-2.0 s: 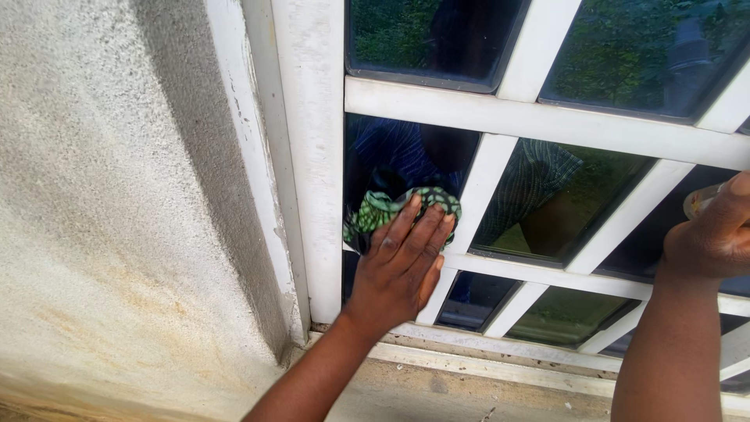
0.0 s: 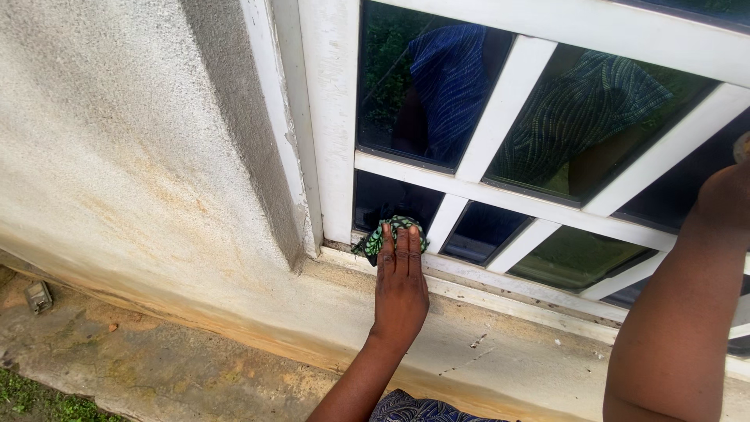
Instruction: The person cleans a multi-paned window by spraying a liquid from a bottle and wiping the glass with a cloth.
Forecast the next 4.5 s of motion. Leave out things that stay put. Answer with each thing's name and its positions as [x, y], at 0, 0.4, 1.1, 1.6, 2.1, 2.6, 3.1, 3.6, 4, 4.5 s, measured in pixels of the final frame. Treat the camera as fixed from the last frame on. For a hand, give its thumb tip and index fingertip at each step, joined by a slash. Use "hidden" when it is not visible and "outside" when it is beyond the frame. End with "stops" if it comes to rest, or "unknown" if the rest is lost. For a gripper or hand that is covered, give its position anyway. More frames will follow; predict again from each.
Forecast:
green patterned cloth: [390, 238] [400, 243] [381, 351] [367, 323] [367, 320] [414, 216] [411, 199] [385, 190] [409, 234] [399, 261]
small clear spray bottle: [743, 149] [748, 175] [403, 276] [354, 252] [345, 254] [331, 267] [342, 265] [338, 268] [333, 267] [339, 268]
left hand: [418, 268]/[412, 229] [407, 262]/[415, 236] [389, 341]/[395, 304] [370, 294]/[370, 261] [363, 283]/[360, 250] [347, 265]/[323, 240] [354, 270]/[341, 242] [351, 269]/[338, 242] [352, 268]/[337, 241] [355, 264]/[342, 239]
right hand: outside/[740, 107] outside [402, 303]/[414, 263] [375, 286]/[385, 252] [364, 300]/[381, 271] [405, 227]/[414, 192] [389, 208]/[386, 176] [365, 202]/[364, 174] [384, 258]/[377, 226] [393, 259]/[394, 235]

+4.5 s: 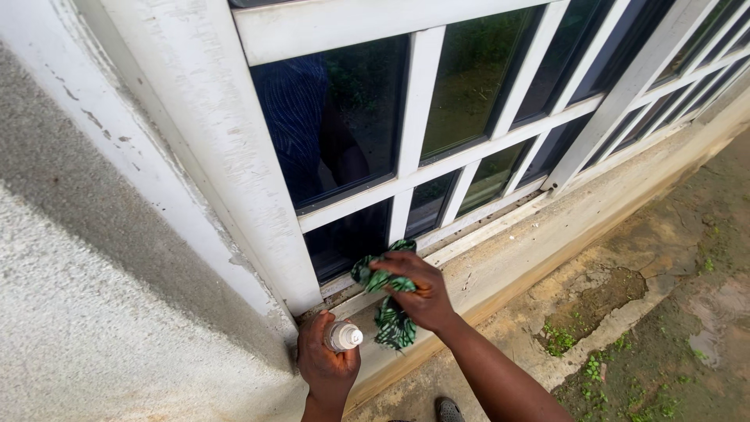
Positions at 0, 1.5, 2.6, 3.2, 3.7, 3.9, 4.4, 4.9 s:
green patterned cloth: [389, 287] [453, 203] [484, 192] [591, 139] [594, 97] [630, 84] [622, 78] outside
small clear spray bottle: [340, 339] [336, 320] [368, 288] [427, 256] [476, 229] [482, 217] [475, 230] [501, 213]
left hand: [348, 322]/[323, 312] [348, 320]/[323, 300] [388, 287]/[366, 256] [379, 278]/[358, 253] [490, 232]/[474, 202] [496, 220]/[477, 193] [488, 232]/[467, 206] [513, 219]/[490, 194]
right hand: [381, 290]/[370, 270] [439, 214]/[443, 196] [475, 218]/[473, 207] [578, 143]/[585, 127] [572, 125]/[588, 99] [604, 101]/[616, 85] [599, 103]/[609, 84] outside

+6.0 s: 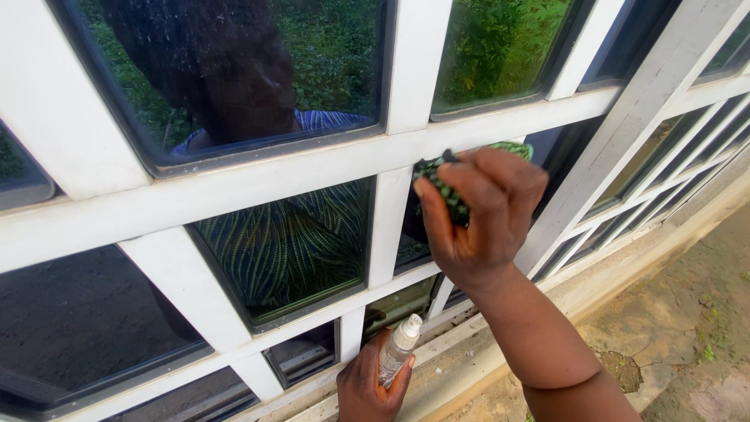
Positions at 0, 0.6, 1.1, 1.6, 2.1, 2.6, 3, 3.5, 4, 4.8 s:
green patterned cloth: [463, 178] [494, 178] [428, 241] [359, 286] [347, 261] [307, 325] [315, 327] [263, 374] [266, 370] [173, 362]
small clear spray bottle: [395, 354] [389, 359] [375, 370] outside outside outside outside outside outside outside
left hand: [409, 361]/[386, 332] [404, 366]/[381, 337] [393, 380]/[370, 349] outside/[245, 408] outside outside outside outside outside outside
right hand: [424, 186]/[440, 185] [457, 170]/[450, 172] [415, 229]/[418, 221] [341, 283]/[335, 277] [350, 232]/[349, 247] [315, 294]/[309, 296] [319, 313]/[316, 309] [251, 358]/[252, 354] [259, 353]/[264, 346] [141, 369]/[109, 366]

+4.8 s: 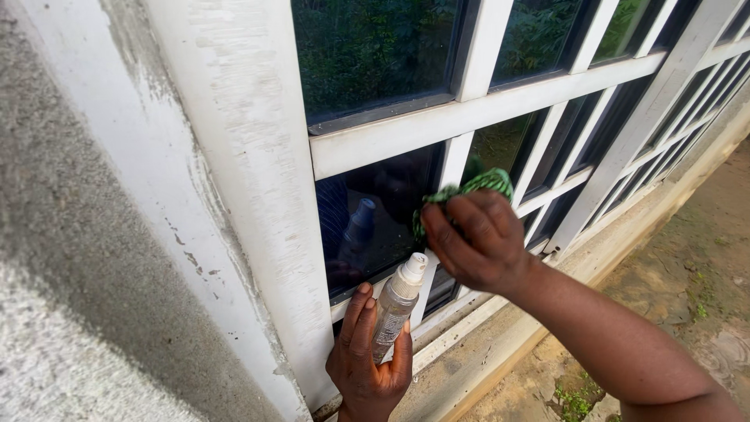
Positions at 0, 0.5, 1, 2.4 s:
green patterned cloth: [463, 199] [462, 222] [442, 183] [487, 218]
right hand: [421, 222]/[420, 209] [422, 267]/[419, 253] [436, 176]/[443, 175] [473, 242]/[465, 234]

